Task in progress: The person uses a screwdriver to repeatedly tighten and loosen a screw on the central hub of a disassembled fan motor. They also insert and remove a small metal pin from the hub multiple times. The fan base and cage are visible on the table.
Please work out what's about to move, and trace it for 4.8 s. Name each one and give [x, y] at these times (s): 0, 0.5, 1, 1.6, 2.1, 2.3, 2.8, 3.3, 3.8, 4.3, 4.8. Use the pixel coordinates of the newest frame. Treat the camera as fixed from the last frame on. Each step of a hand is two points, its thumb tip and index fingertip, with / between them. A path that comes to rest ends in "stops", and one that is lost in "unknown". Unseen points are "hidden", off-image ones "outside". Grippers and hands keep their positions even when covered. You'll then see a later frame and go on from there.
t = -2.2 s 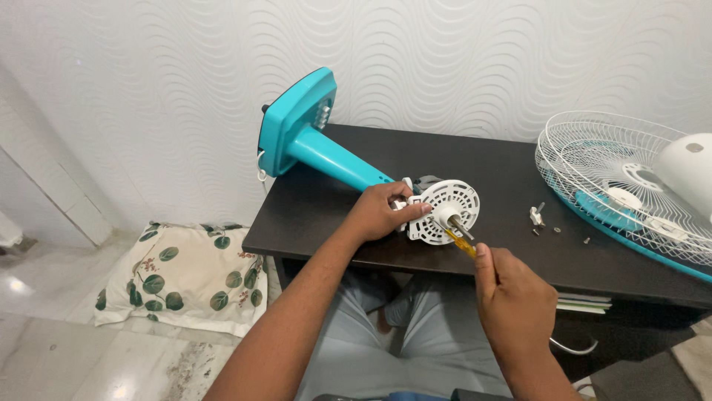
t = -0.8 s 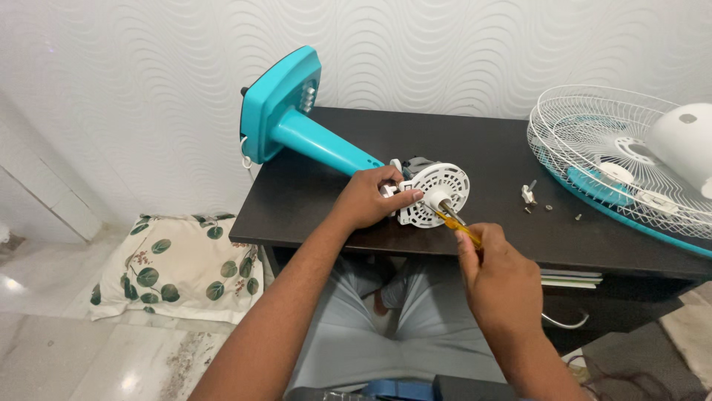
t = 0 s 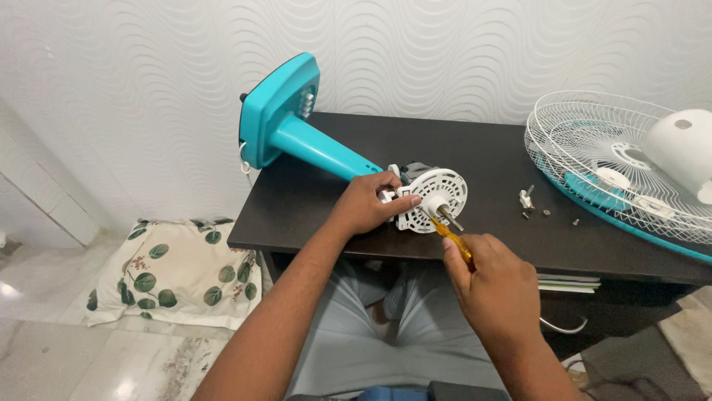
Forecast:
right hand: [446, 246]/[459, 244] [454, 242]/[469, 232] [456, 243]/[471, 234] [455, 241]/[473, 232] [452, 243]/[466, 230] [452, 237]/[465, 235] [455, 247]/[468, 238] [458, 240]/[475, 232] stops

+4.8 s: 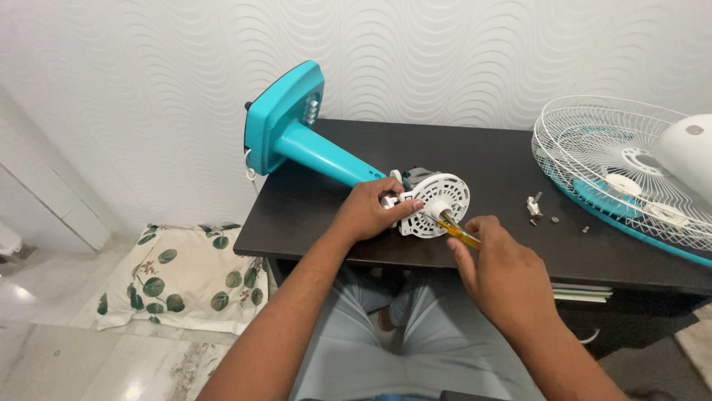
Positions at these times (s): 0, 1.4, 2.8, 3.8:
yellow-handled screwdriver: [456, 232] [450, 230] [457, 225] [468, 242]
right hand: [455, 241]/[475, 233] [469, 258]/[462, 234] [457, 237]/[474, 233] [463, 251]/[468, 229]

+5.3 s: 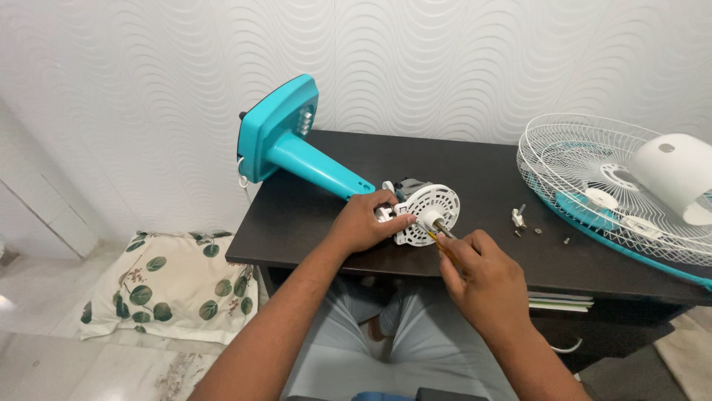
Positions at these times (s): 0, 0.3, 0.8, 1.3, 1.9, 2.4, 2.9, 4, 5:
yellow-handled screwdriver: [445, 248] [442, 246] [448, 246] [438, 242] [436, 238] [439, 238] [436, 239] [434, 239] [493, 251]
left hand: [414, 222]/[394, 215] [413, 222]/[396, 213] [414, 224]/[398, 216] [411, 222]/[391, 205] [415, 221]/[400, 212] [415, 219]/[400, 213] [412, 219]/[398, 212] [414, 221]/[399, 212] [401, 221]/[387, 189]
right hand: [442, 256]/[441, 237] [439, 257]/[440, 240] [441, 244]/[445, 239] [439, 254]/[452, 253] [436, 250]/[454, 259] [442, 237]/[443, 262] [432, 248]/[451, 258] [436, 244]/[446, 262] [481, 254]/[487, 262]

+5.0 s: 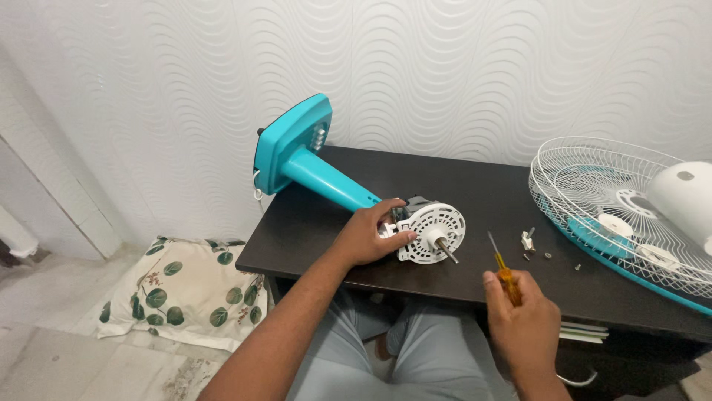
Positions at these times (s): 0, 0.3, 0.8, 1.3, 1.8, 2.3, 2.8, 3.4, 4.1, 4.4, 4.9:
yellow-handled screwdriver: [505, 274] [489, 223] [478, 231] [480, 231] [481, 239] stops
small dark screw: [526, 256] [526, 256] [526, 256] [526, 256] [526, 256] [526, 256] hidden hidden hidden [532, 273] hidden
left hand: [412, 238]/[400, 206] [408, 234]/[402, 203] [402, 220]/[406, 201] [400, 219]/[407, 201] [402, 220]/[407, 201] [402, 220]/[398, 187] [402, 220]/[397, 185] [400, 219]/[395, 187] [402, 212]/[370, 156] [422, 208]/[413, 169] [446, 210]/[452, 204]
right hand: [492, 277]/[498, 285] [483, 231]/[486, 241] [477, 239]/[490, 235] [482, 238]/[487, 229] [482, 315]/[493, 295] [519, 293]/[523, 285] [529, 263]/[533, 256] [533, 269]/[539, 268] [526, 272]/[533, 275] [542, 279]/[547, 266] [535, 275]/[538, 273]

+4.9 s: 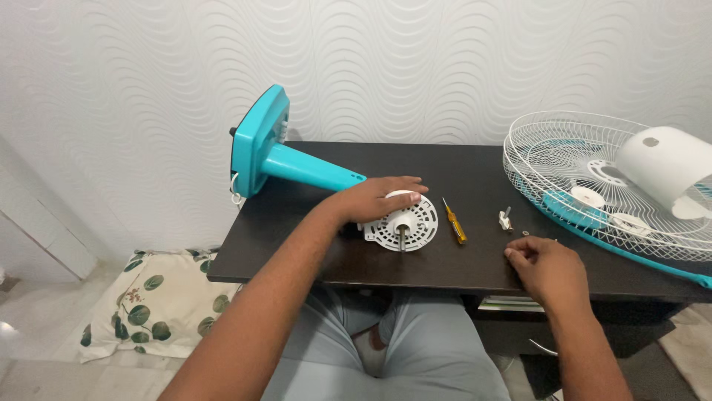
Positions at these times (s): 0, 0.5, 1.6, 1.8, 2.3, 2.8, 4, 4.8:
small dark screw: hidden hidden hidden hidden [508, 262] [510, 272] [411, 206] hidden
left hand: [418, 199]/[425, 192] [398, 185]/[403, 193] [401, 205]/[384, 190] [403, 204]/[387, 190] [393, 186]/[387, 191] [389, 180]/[384, 198] [396, 193]/[383, 194] [398, 196]/[383, 192]
right hand: [511, 254]/[514, 251] [515, 252]/[519, 253] [512, 254]/[517, 253] [509, 255]/[514, 254] [509, 272]/[511, 260] [516, 292]/[506, 273] [414, 208]/[418, 198] [409, 209]/[418, 202]

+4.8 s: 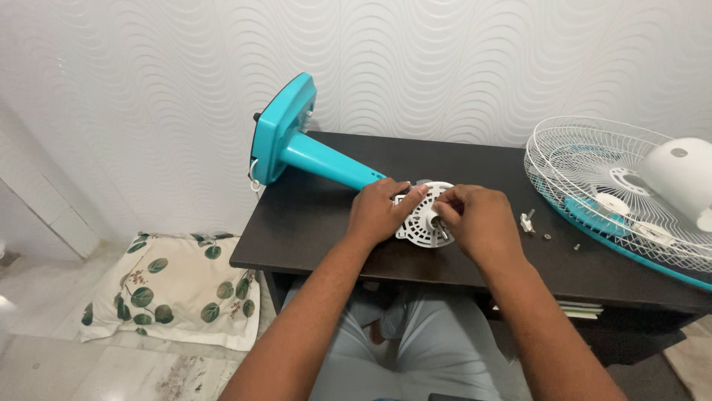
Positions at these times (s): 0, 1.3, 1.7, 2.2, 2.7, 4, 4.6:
left hand: [425, 192]/[406, 187] [426, 201]/[408, 194] [427, 202]/[409, 194] [426, 203]/[409, 195] [426, 203]/[409, 194] [426, 204]/[412, 195] [431, 211]/[413, 194]
right hand: [436, 206]/[445, 200] [438, 214]/[446, 195] [437, 218]/[445, 195] [440, 215]/[446, 195] [437, 219]/[448, 190] [458, 217]/[463, 201] [466, 217]/[469, 203]

